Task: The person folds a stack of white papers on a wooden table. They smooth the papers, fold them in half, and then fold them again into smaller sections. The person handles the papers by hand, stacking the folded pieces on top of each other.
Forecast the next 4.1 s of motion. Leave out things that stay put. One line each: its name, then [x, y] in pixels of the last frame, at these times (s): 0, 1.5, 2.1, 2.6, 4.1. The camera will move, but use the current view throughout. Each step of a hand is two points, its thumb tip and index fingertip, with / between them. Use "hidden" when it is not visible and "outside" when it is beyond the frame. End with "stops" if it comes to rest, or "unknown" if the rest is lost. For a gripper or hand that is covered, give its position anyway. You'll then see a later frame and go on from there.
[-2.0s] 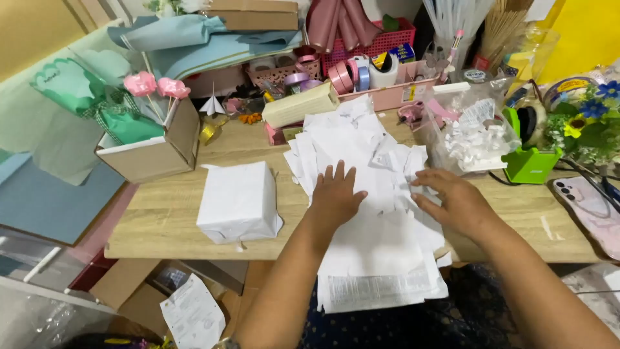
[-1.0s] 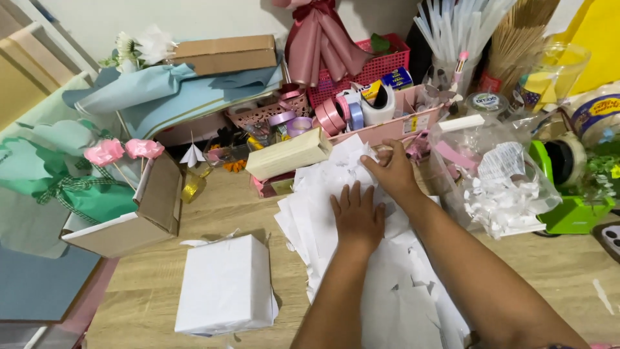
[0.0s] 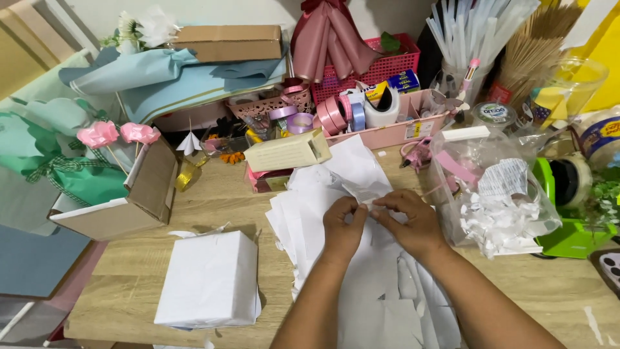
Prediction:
right hand: [374, 212]/[376, 203] [387, 197]/[386, 196] [380, 213]/[379, 209] [384, 216]/[379, 215] [384, 210]/[382, 195]

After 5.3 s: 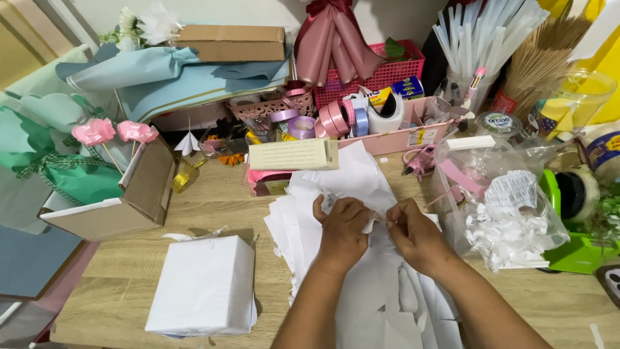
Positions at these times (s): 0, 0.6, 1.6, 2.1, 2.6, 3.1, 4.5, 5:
left hand: [361, 219]/[373, 217] [356, 226]/[375, 222] [378, 217]/[378, 222] [383, 218]/[371, 212] [379, 213]/[371, 218] [367, 223]/[367, 225] [368, 216]/[377, 214] [358, 220]/[363, 214]
right hand: [391, 226]/[393, 220] [398, 222]/[390, 214] [389, 218]/[384, 216] [392, 212]/[388, 211] [389, 213]/[388, 209] [377, 228]/[379, 217] [398, 207]/[392, 214] [402, 210]/[394, 199]

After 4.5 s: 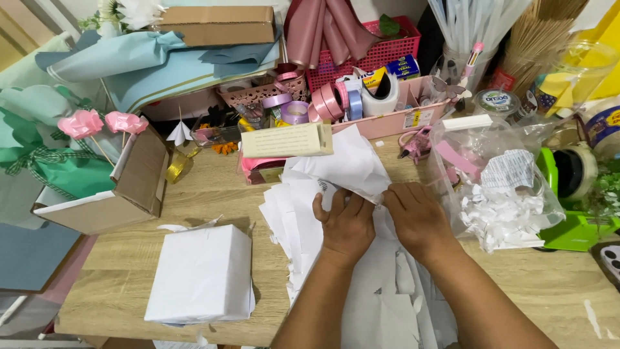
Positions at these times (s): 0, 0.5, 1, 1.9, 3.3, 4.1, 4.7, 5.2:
left hand: [363, 201]/[371, 198] [353, 205]/[358, 199] [357, 208]/[361, 191] [358, 208]/[368, 202] [352, 203]/[369, 202] [346, 212]/[369, 201] [368, 205]/[355, 179] [356, 205]/[334, 172]
right hand: [392, 191]/[386, 198] [396, 194]/[388, 183] [384, 207]/[382, 186] [386, 204]/[380, 195] [390, 196]/[383, 202] [394, 193]/[384, 198] [526, 218]/[536, 218] [529, 214]/[524, 192]

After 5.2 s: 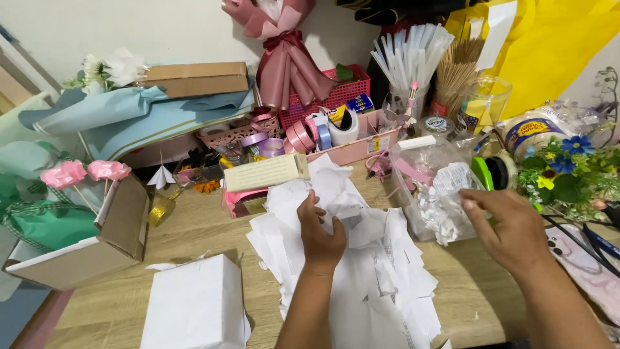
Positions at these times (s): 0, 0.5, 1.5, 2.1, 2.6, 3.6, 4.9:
torn white paper sheet with printed back: [349, 267] [343, 259] [335, 271] [335, 271] [335, 271] [324, 276] [332, 272]
left hand: [334, 220]/[312, 193] [317, 217]/[307, 194] [303, 215]/[304, 200] [321, 231]/[328, 217] outside outside outside
right hand: [469, 207]/[463, 191] [352, 256]/[349, 229] [383, 285]/[383, 266] [393, 344]/[386, 319] outside/[348, 335] outside/[341, 337] outside/[369, 339]

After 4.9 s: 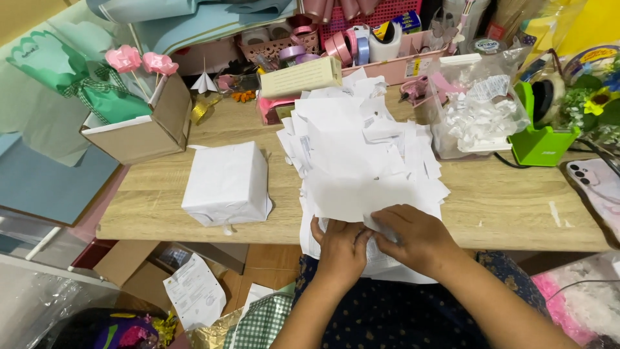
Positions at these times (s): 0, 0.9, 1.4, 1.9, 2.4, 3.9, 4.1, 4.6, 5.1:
torn white paper sheet with printed back: [351, 167] [348, 173] [347, 166] [349, 168] [348, 152] [405, 175] [405, 182] [403, 187] [393, 187]
left hand: [367, 232]/[369, 233] [362, 236]/[368, 235] [362, 232]/[365, 231] [366, 234]/[368, 231] [368, 233]/[363, 208] [422, 243]/[441, 209] [422, 225]/[440, 223] [430, 230]/[426, 234] [431, 235]/[428, 239]
right hand: [378, 237]/[374, 216] [375, 240]/[369, 213] [375, 220]/[374, 224] [371, 224]/[360, 217] [381, 207]/[374, 198] [453, 227]/[456, 204] [455, 235]/[467, 209] [452, 243]/[451, 234] [453, 232]/[454, 228]

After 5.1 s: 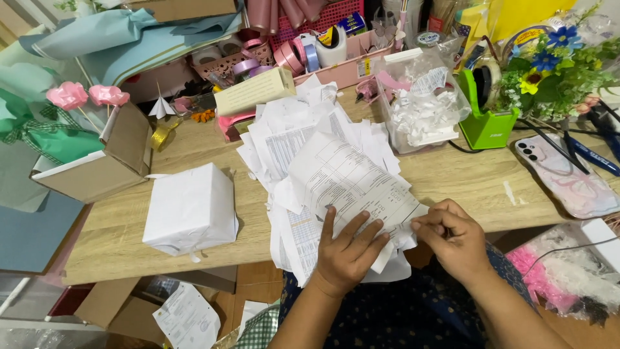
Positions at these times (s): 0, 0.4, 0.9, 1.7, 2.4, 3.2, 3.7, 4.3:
torn white paper sheet with printed back: [354, 189] [345, 188] [340, 183] [202, 181] [251, 185] [283, 202] [326, 189] [313, 186]
small taped paper scrap: [411, 226] [439, 187] hidden hidden hidden hidden hidden hidden
left hand: [389, 233]/[386, 238] [369, 231]/[370, 239] [345, 242]/[348, 224] [175, 274]/[213, 240] [208, 274]/[214, 244] [330, 272]/[311, 275] [291, 236]/[270, 206] [334, 247]/[326, 218]
right hand: [414, 226]/[414, 222] [450, 194]/[451, 191] [448, 141]/[424, 119] [363, 205]/[356, 188] [366, 173]/[357, 162] [325, 203]/[329, 179] [354, 185]/[368, 135] [346, 206]/[342, 177]

